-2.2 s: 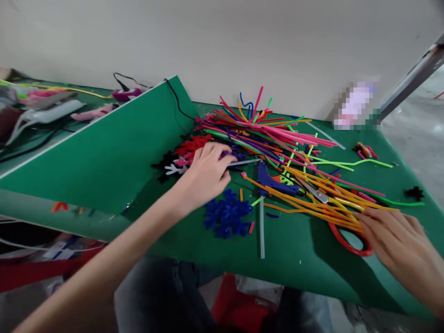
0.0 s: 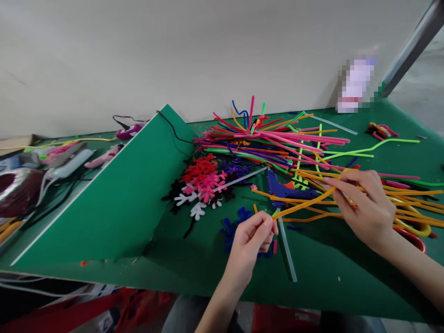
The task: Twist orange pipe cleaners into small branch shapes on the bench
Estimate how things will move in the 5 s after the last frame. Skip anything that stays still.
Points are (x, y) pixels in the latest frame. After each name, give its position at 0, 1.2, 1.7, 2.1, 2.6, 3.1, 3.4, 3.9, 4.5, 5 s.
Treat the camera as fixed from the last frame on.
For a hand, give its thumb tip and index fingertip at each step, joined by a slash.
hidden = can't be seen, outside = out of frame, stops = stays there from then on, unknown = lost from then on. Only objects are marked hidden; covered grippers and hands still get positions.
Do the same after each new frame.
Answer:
blue hot glue gun: (279, 190) (279, 190) (279, 190) (279, 190) (279, 190) (276, 189) (281, 187) (303, 157) (285, 136) (269, 163)
blue pipe cleaner snowflakes: (234, 229) (234, 229) (234, 229) (248, 224) (234, 235) (210, 232) stops
long orange pipe cleaner: (323, 196) (354, 166) (415, 302) hidden hidden hidden hidden hidden hidden (320, 257)
short orange pipe cleaner piece: (255, 208) (255, 208) (255, 208) (255, 208) (255, 208) (256, 207) (243, 193) hidden hidden hidden
left hand: (270, 218)/(273, 237) (295, 171)/(287, 190) (328, 222)/(317, 240) (259, 236)/(261, 220) (226, 235)/(231, 230) (289, 254)/(273, 220) (269, 222)/(256, 199) (264, 205)/(264, 187) (296, 187)/(292, 167) (276, 182)/(284, 188)
right hand: (331, 189)/(326, 180) (334, 183)/(351, 154) (316, 239)/(306, 237) unknown

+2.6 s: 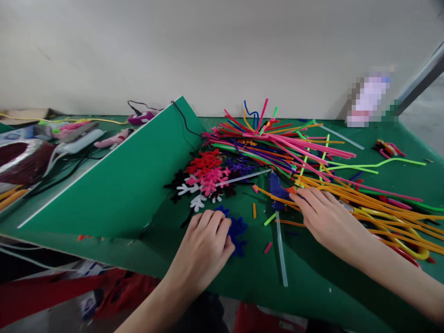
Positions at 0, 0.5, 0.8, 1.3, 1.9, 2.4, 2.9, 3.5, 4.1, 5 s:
blue hot glue gun: (279, 191) (279, 191) (283, 190) (310, 163) (296, 141) (277, 163) (276, 165) (284, 215) (303, 212) (281, 227)
blue pipe cleaner snowflakes: (230, 231) (208, 225) stops
short orange pipe cleaner piece: (255, 211) (254, 208) (243, 193) hidden hidden hidden hidden hidden hidden hidden
left hand: (223, 230)/(228, 226) (283, 258)/(271, 222) (267, 223)/(256, 199) (263, 206)/(266, 188) (298, 192)/(297, 173) (280, 185)/(286, 191) (261, 210)/(269, 216) (250, 294)/(268, 325) (267, 262)/(276, 261) (276, 303)/outside
right hand: (308, 213)/(292, 197) (298, 200)/(290, 189) (302, 203)/(294, 189) (321, 182)/(312, 164) (310, 156)/(300, 137) (320, 163)/(324, 150) (308, 216)/(299, 210) (278, 263)/(289, 199) (282, 226)/(286, 206) (304, 235)/(297, 219)

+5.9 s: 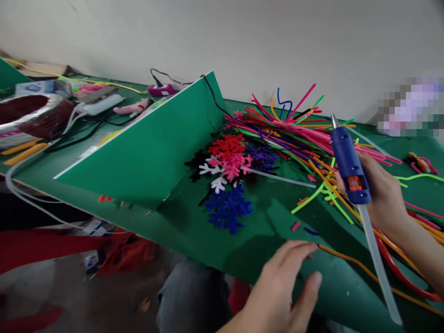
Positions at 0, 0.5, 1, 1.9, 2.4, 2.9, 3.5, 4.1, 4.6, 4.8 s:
blue hot glue gun: (350, 166) (190, 192) (187, 185) (250, 137) (257, 120) (210, 160) stops
long orange pipe cleaner: (364, 268) (364, 268) (364, 268) (364, 268) (364, 268) (401, 289) outside (374, 222) (411, 201) (443, 200)
pile of red, pink and white snowflakes: (227, 158) (227, 158) (227, 158) (235, 134) (239, 123) (246, 126) stops
right hand: (342, 182)/(338, 155) (219, 200)/(211, 194) (204, 197)/(202, 188) (248, 162)/(252, 142) (255, 138)/(258, 122) (217, 167)/(219, 158) (355, 264)/(346, 253) (371, 230)/(359, 224) (410, 207)/(402, 196) outside/(439, 201)

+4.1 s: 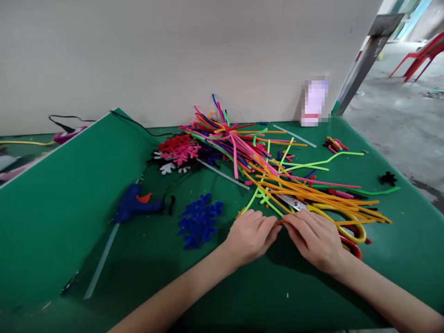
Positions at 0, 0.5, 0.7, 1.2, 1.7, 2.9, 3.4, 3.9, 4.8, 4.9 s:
long orange pipe cleaner: (282, 222) (303, 192) (317, 187) (259, 176) (274, 188) (288, 193) (288, 200) (287, 196) (272, 207) (270, 208)
left hand: (279, 227)/(276, 225) (258, 219)/(262, 227) (257, 217)/(261, 222) (254, 204)/(257, 211) (261, 211)/(256, 223) (266, 221)/(262, 226) (259, 216)/(248, 231) (256, 214)/(245, 232) (262, 220)/(258, 203) (262, 219)/(258, 200)
right hand: (290, 226)/(281, 224) (318, 192)/(311, 184) (336, 189)/(329, 182) (264, 201)/(261, 209) (280, 191)/(271, 191) (290, 191)/(276, 180) (298, 197)/(278, 194) (292, 197)/(279, 194) (278, 196)/(274, 204) (274, 199)/(276, 214)

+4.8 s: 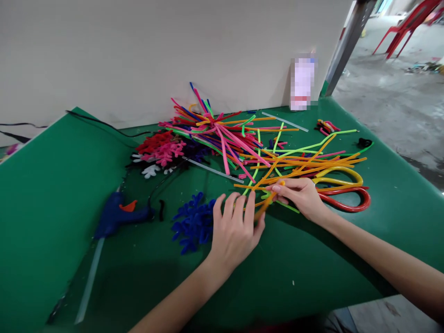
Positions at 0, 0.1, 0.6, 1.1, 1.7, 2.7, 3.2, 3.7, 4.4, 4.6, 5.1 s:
long orange pipe cleaner: (269, 199) (267, 200) (263, 208) (259, 206) (261, 203) (225, 220) (218, 214) (224, 192) (269, 203) (273, 232) (282, 245)
left hand: (260, 213)/(254, 196) (260, 212)/(253, 194) (261, 214)/(255, 213) (250, 211)/(252, 205) (257, 216)/(262, 206) (255, 223)/(259, 211) (260, 208)/(263, 198) (267, 197)/(269, 189) (268, 197)/(274, 202) (270, 199)/(279, 206) (279, 204)/(282, 219)
right hand: (274, 187)/(271, 195) (270, 190)/(274, 205) (265, 196)/(263, 201) (264, 205)/(262, 205) (268, 204)/(264, 205) (262, 208)/(262, 209) (269, 199)/(267, 200) (275, 190)/(275, 192) (279, 192)/(273, 196) (280, 191)/(273, 196) (279, 197)/(272, 202)

